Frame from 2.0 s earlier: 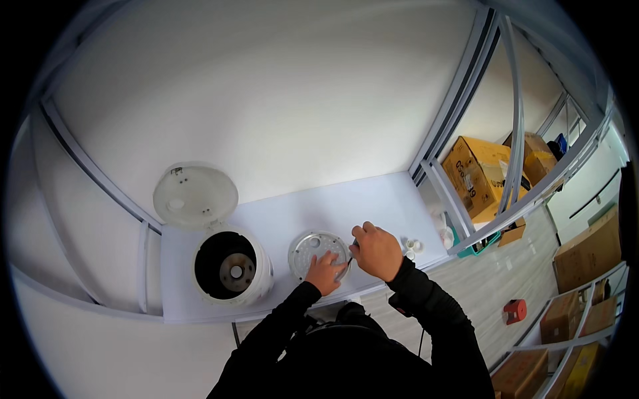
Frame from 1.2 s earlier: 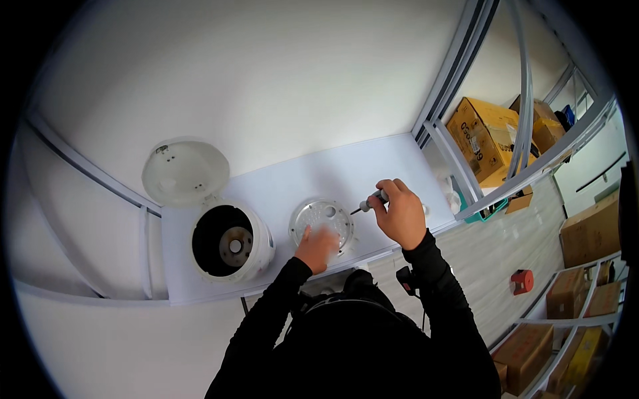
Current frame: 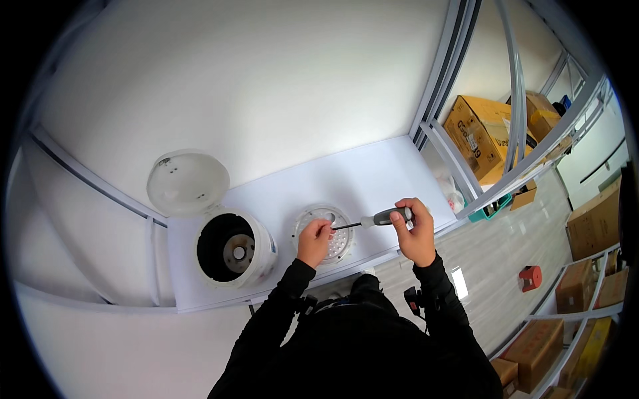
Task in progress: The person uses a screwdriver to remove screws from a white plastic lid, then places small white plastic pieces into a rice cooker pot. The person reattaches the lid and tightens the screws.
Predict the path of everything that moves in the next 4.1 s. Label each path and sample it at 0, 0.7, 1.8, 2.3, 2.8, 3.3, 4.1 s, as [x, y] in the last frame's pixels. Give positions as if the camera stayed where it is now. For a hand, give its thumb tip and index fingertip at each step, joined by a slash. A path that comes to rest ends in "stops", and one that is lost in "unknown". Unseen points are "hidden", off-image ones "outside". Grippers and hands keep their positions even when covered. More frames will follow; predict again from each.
gray-handled screwdriver: [375, 219] [391, 240] [426, 255] [387, 224] [374, 220] [368, 219] [353, 226]
left hand: [327, 224]/[331, 225] [323, 236]/[329, 233] [364, 249]/[359, 245] [351, 239]/[346, 228] [352, 242]/[349, 228] stops
right hand: [391, 214]/[397, 207] [417, 241]/[421, 229] [439, 267]/[441, 252] [391, 225]/[400, 213] [374, 219]/[382, 207] [368, 218]/[374, 205] [350, 215]/[358, 199]

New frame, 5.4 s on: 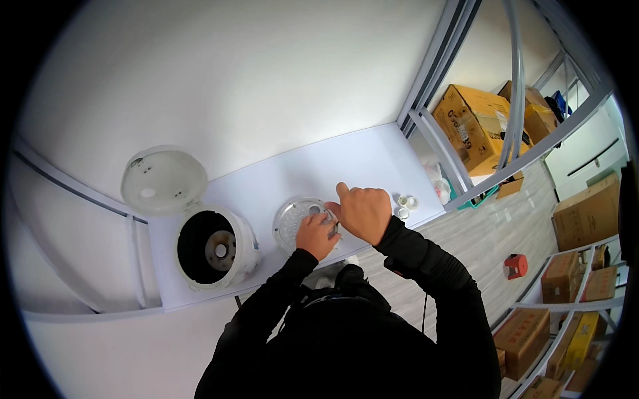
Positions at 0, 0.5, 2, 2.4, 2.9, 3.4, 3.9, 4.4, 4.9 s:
gray-handled screwdriver: [337, 222] [339, 217] [379, 197] [379, 203] [387, 220] [426, 259] [435, 272] [413, 243] [377, 208]
left hand: [336, 237]/[334, 224] [336, 237]/[334, 222] [330, 219]/[327, 218] [324, 199]/[325, 199] [317, 197]/[322, 196] [357, 223]/[361, 223] [377, 242]/[380, 239] [336, 237]/[329, 230] [334, 226]/[316, 204]
right hand: [341, 214]/[347, 199] [336, 209]/[346, 194] [390, 207]/[397, 195] [395, 212]/[402, 201] [407, 235]/[416, 222] [438, 277]/[445, 264] [446, 285]/[450, 269] [423, 255]/[427, 243] [388, 220]/[392, 209]

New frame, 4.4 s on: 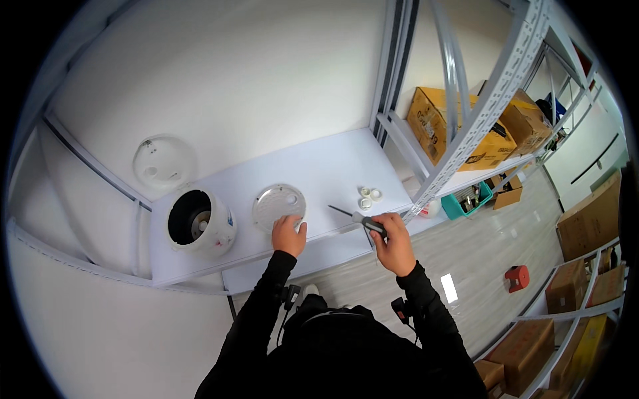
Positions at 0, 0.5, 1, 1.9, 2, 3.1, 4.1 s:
gray-handled screwdriver: [361, 219] [325, 186] [318, 191] [314, 189] [314, 189] [300, 191] [301, 190]
left hand: [304, 225]/[298, 218] [306, 218]/[291, 199] [307, 223]/[304, 205] stops
right hand: [373, 232]/[375, 219] [336, 198]/[337, 186] [325, 196]/[328, 185] [318, 193]/[320, 182] [318, 193]/[320, 182] [302, 185]/[306, 170] [298, 185]/[306, 170]

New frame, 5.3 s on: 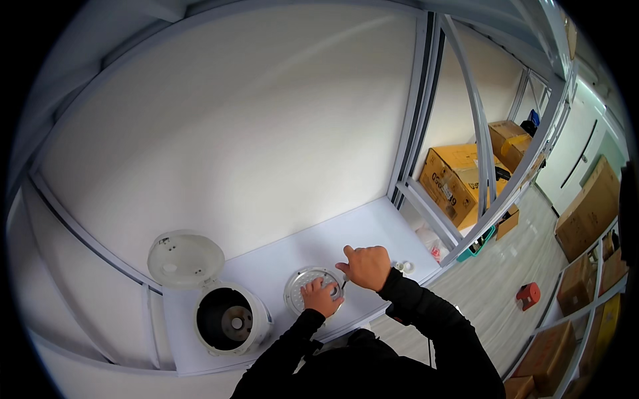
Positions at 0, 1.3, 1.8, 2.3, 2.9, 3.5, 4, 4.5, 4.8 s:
gray-handled screwdriver: [346, 277] [347, 277] [361, 267] [377, 285] [425, 306] [502, 358] [498, 368] [469, 360] [440, 354]
left hand: [341, 300]/[335, 286] [342, 300]/[335, 286] [327, 280]/[320, 275] [325, 272]/[323, 273] [368, 285]/[371, 283] [453, 334]/[455, 333] [460, 335]/[461, 336] [420, 332]/[425, 335] [381, 335]/[386, 337]
right hand: [344, 270]/[350, 256] [348, 279]/[345, 265] [367, 264]/[371, 255] [386, 285]/[392, 276] [442, 308]/[447, 301] [513, 365]/[519, 358] [498, 382]/[508, 371] [476, 370]/[482, 356] [452, 360]/[457, 347]

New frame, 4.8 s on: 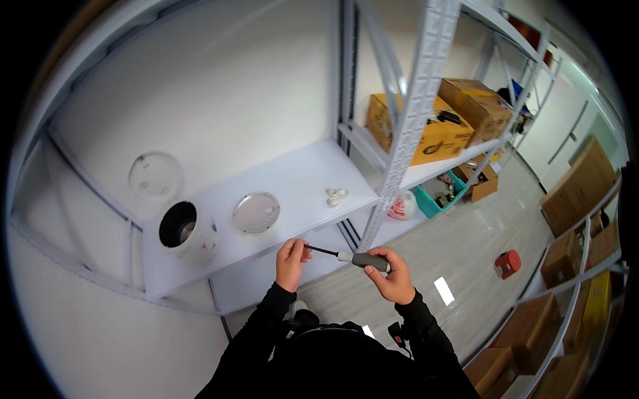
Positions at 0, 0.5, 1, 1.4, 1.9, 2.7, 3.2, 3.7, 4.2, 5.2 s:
gray-handled screwdriver: [349, 257] [282, 192] [267, 177] [261, 167] [263, 168] [262, 169] [256, 175] stops
round dimpled metal inner lid with white rim: [256, 213] [256, 213] [262, 218] [262, 218] [263, 219] [263, 219] [263, 219] [265, 220] stops
left hand: [299, 240]/[307, 245] [262, 220]/[260, 218] [276, 228]/[268, 214] [280, 228]/[271, 210] [279, 229]/[271, 212] [280, 229]/[272, 212] [280, 230]/[273, 213] [280, 228]/[274, 213] [277, 227]/[276, 215] [275, 223]/[276, 218]
right hand: [365, 268]/[369, 254] [303, 204]/[308, 192] [280, 186]/[284, 174] [271, 175]/[273, 161] [273, 175]/[271, 163] [264, 175]/[270, 164] [260, 172]/[266, 164] [257, 169]/[261, 159] [253, 171]/[262, 162] [262, 173]/[263, 164]

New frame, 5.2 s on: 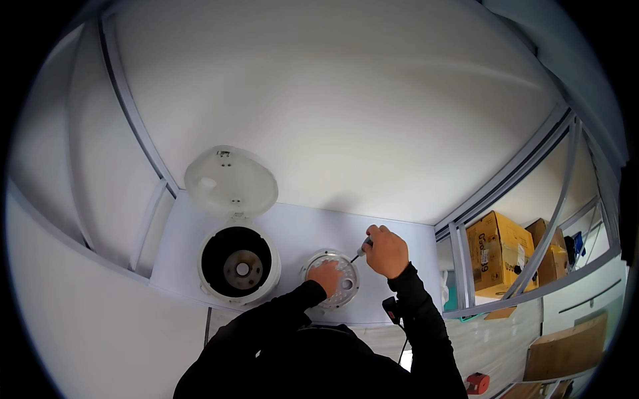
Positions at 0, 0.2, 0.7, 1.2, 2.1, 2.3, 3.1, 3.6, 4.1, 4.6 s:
gray-handled screwdriver: [363, 248] [363, 248] [379, 249] [361, 267] [367, 274] stops
round dimpled metal inner lid with white rim: [330, 278] [329, 279] [329, 277] [330, 278] [330, 273] [332, 271] [407, 369] [375, 373] [341, 358] [289, 323]
left hand: [335, 284]/[338, 278] [333, 285]/[339, 276] [332, 288]/[338, 273] [315, 281]/[310, 260] [312, 306]/[300, 264] [311, 304]/[298, 260] [382, 387]/[394, 358] [350, 381]/[350, 372] [327, 387]/[328, 378] [276, 355]/[272, 346]
right hand: [364, 246]/[371, 236] [366, 244]/[373, 234] [388, 256]/[398, 252] [365, 285]/[373, 277] [349, 296]/[363, 277] [358, 295]/[383, 269] outside/[415, 377] outside/[381, 376] [370, 374]/[369, 357] [327, 333]/[324, 326]

